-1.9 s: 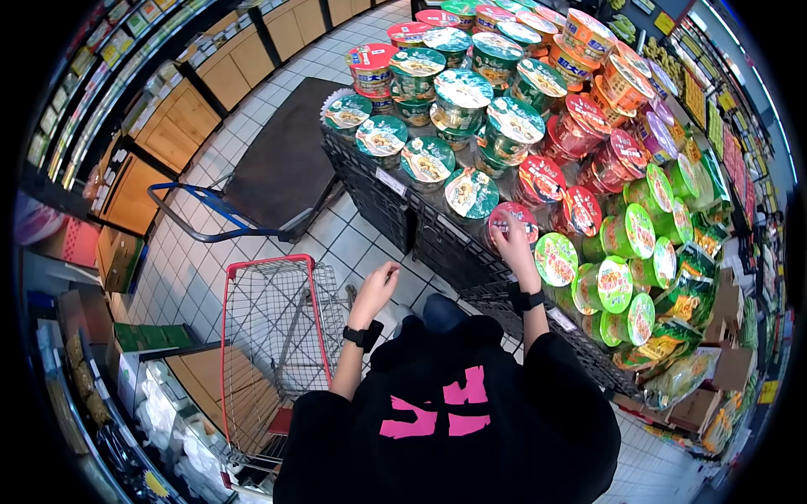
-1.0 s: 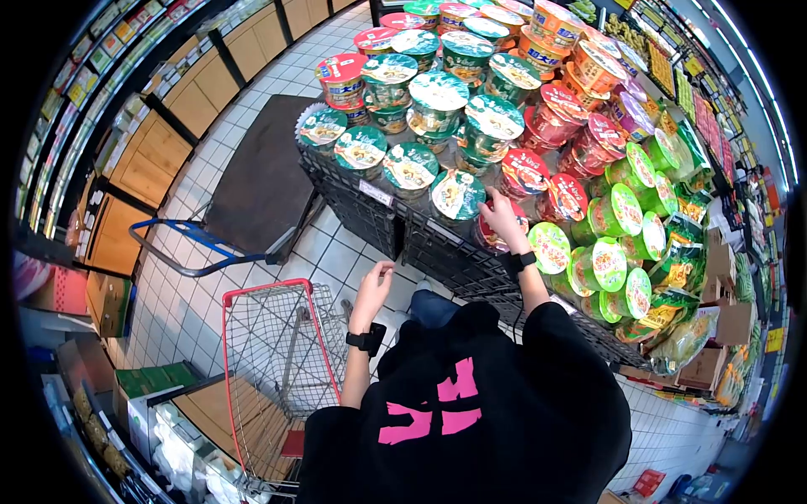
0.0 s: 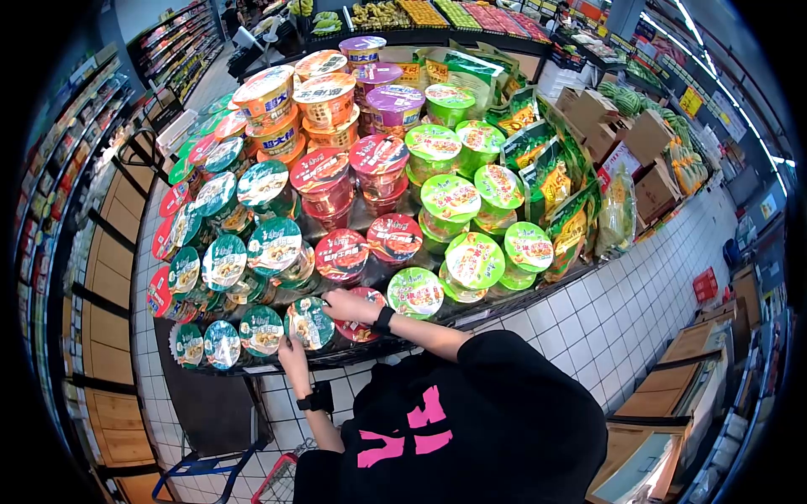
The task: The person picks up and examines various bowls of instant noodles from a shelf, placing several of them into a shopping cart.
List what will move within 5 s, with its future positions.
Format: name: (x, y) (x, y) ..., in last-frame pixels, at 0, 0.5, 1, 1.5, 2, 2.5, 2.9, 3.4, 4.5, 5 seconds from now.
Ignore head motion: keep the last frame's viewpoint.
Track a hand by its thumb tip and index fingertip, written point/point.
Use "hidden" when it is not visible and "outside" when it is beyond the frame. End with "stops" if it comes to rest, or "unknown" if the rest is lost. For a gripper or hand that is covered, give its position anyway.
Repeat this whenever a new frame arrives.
dark green instant noodle bowl: (309, 324) (295, 314) (279, 309) (354, 291) (374, 295) (373, 297) (350, 300) (297, 326) (309, 330) (308, 330)
left hand: (293, 332)/(291, 333) (268, 330)/(268, 327) (249, 331)/(250, 323) (316, 309)/(319, 296) (337, 308)/(340, 297) (338, 313)/(337, 299) (321, 320)/(317, 309) (287, 352)/(274, 343) (297, 353)/(289, 348) (295, 353)/(287, 347)
right hand: (325, 305)/(329, 301) (310, 295)/(310, 283) (295, 284)/(292, 274) (379, 275)/(380, 260) (403, 286)/(405, 274) (397, 284)/(401, 275) (371, 282)/(372, 274) (316, 311)/(305, 293) (325, 311)/(320, 299) (325, 311)/(324, 304)

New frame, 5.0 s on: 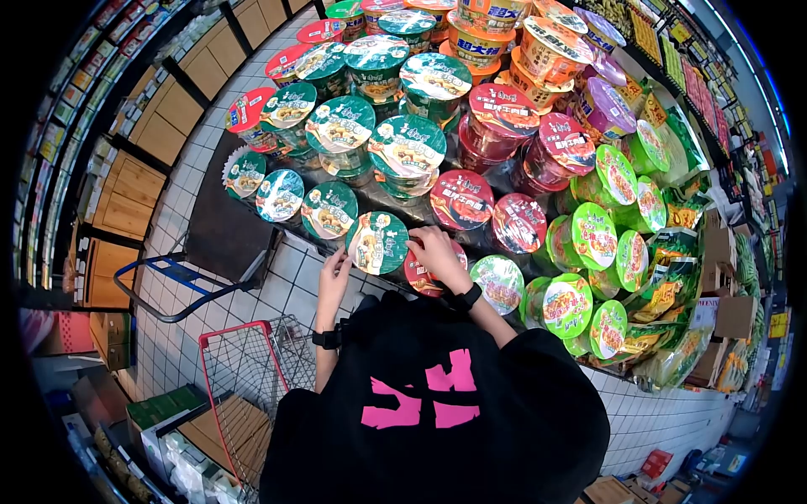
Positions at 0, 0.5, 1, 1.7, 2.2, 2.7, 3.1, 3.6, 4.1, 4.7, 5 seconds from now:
dark green instant noodle bowl: (377, 243) (377, 244) (377, 244) (377, 244) (377, 244) (377, 244) (377, 244) (377, 244) (376, 244) (366, 244) (350, 256)
red-rimmed wire shopping cart: (251, 397) (251, 401) (257, 404) (264, 393) (278, 362) (271, 353) (265, 351) (248, 352) stops
left hand: (348, 256)/(344, 244) (258, 311)/(248, 313) (272, 338)/(269, 342) (302, 324)/(304, 323) (347, 302)/(352, 306) (359, 307)/(360, 306) (352, 311)/(351, 307) (332, 262)/(336, 254) (351, 260)/(349, 244) (338, 268)/(334, 246) (308, 271)/(318, 270)
right hand: (409, 240)/(412, 233) (406, 239)/(414, 239) (405, 239)/(412, 239) (404, 236)/(411, 238) (408, 237)/(412, 237) (406, 239)/(411, 239) (404, 238)/(409, 231) (406, 235)/(411, 219) (400, 237)/(408, 221) (396, 237)/(398, 217) (378, 243)/(378, 225)

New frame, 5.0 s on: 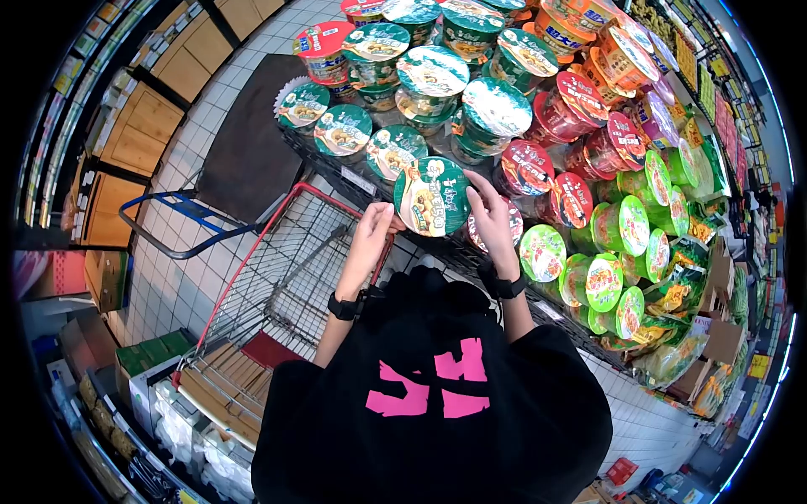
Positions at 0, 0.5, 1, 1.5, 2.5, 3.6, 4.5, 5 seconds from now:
dark green instant noodle bowl: (434, 198) (384, 216) (345, 240) (328, 245) (354, 260) (367, 257) (364, 251) (362, 249)
left hand: (391, 206)/(397, 207) (342, 228)/(348, 244) (308, 257)/(314, 267) (282, 263)/(289, 277) (333, 265)/(331, 273) (348, 263)/(347, 264) (353, 266)/(350, 261) (345, 264)/(345, 259)
right hand: (470, 189)/(468, 172) (405, 200)/(399, 183) (351, 225)/(344, 212) (327, 232)/(319, 215) (348, 256)/(354, 252) (358, 244)/(365, 243) (348, 235)/(353, 235) (344, 228)/(348, 230)

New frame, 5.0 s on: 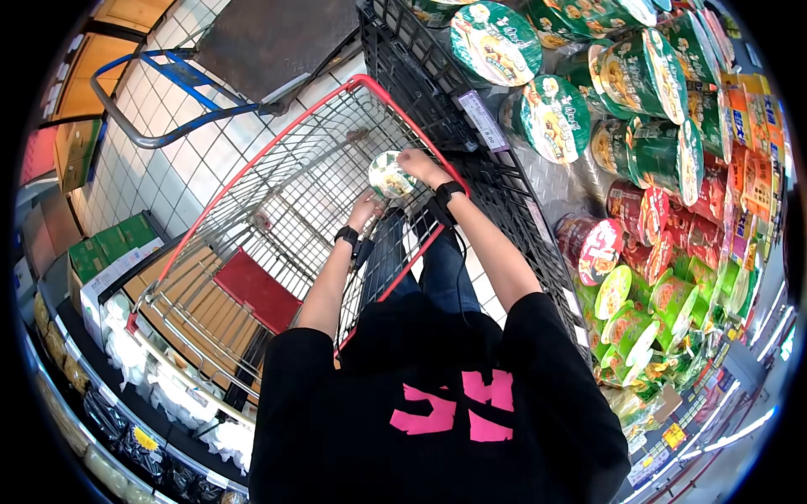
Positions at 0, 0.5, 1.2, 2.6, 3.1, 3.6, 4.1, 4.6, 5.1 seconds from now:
dark green instant noodle bowl: (551, 118) (551, 118) (551, 118) (551, 118) (552, 120) (544, 117) (563, 126) (580, 153) (564, 171)
left hand: (376, 197)/(376, 187) (379, 182)/(385, 174) (345, 217)/(352, 206) (504, 167)/(506, 149) (533, 145)/(522, 116) (547, 134)/(531, 106) (579, 149)/(537, 120) (590, 179)/(561, 137) (556, 223)/(542, 177)
right hand: (397, 155)/(398, 156) (423, 187)/(422, 179) (519, 211)/(511, 194) (604, 184)/(606, 163) (589, 153)/(593, 135) (576, 138)/(579, 117) (600, 152)/(604, 130) (625, 182)/(636, 145) (619, 201)/(633, 158)

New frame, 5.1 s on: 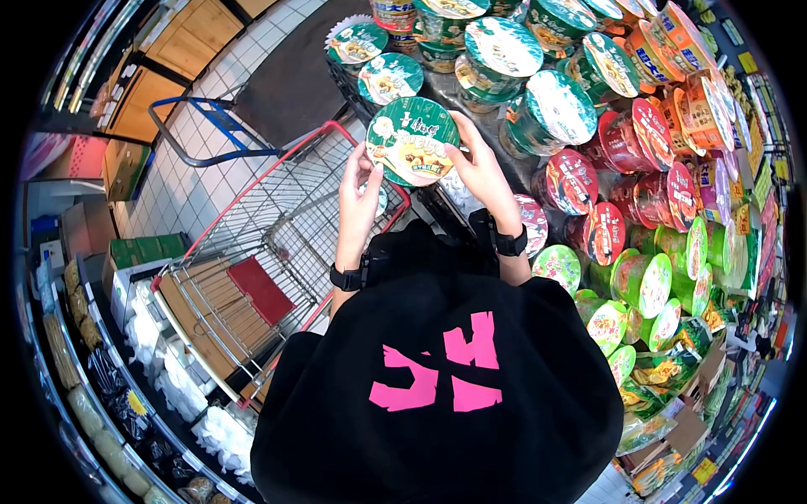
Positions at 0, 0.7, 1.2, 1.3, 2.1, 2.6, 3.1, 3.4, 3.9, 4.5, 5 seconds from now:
dark green instant noodle bowl: (412, 141) (364, 159) (345, 163) (342, 167) (331, 185) (321, 196) (329, 207) (343, 214) (356, 210) (361, 206) (364, 199)
left hand: (382, 163)/(370, 139) (339, 188)/(323, 166) (314, 190)/(303, 169) (311, 193)/(300, 173) (299, 213)/(290, 193) (290, 228)/(277, 204) (298, 228)/(291, 207) (314, 226)/(312, 210) (335, 218)/(332, 203) (343, 211)/(338, 200) (343, 207)/(342, 193)
right hand: (446, 144)/(453, 111) (392, 155)/(394, 123) (371, 162)/(371, 129) (368, 164)/(367, 133) (352, 181)/(347, 152) (337, 196)/(331, 167) (345, 204)/(339, 185) (354, 214)/(355, 195) (365, 214)/(371, 191) (364, 205)/(376, 187) (369, 204)/(385, 185)

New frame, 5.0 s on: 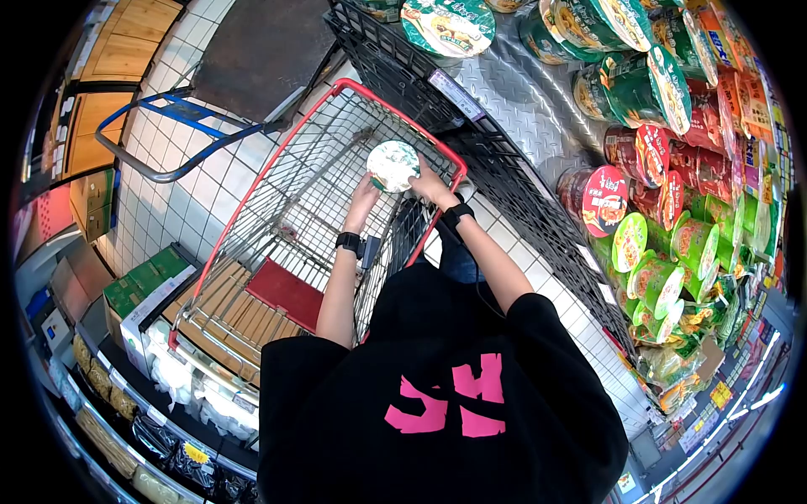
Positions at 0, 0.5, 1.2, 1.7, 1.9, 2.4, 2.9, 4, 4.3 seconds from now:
left hand: (380, 185)/(370, 167) (380, 193)/(377, 177) (371, 204)/(373, 195) (388, 205)/(392, 194) (395, 204)/(401, 191) (428, 198)/(433, 180) (437, 205)/(446, 187) (565, 126)/(567, 110) (616, 115)/(611, 104)
right hand: (407, 175)/(420, 147) (409, 177)/(421, 152) (415, 201)/(411, 188) (451, 213)/(444, 196) (477, 218)/(471, 200) (557, 215)/(556, 194) (584, 227)/(587, 204) (689, 168)/(689, 150) (701, 162)/(696, 146)

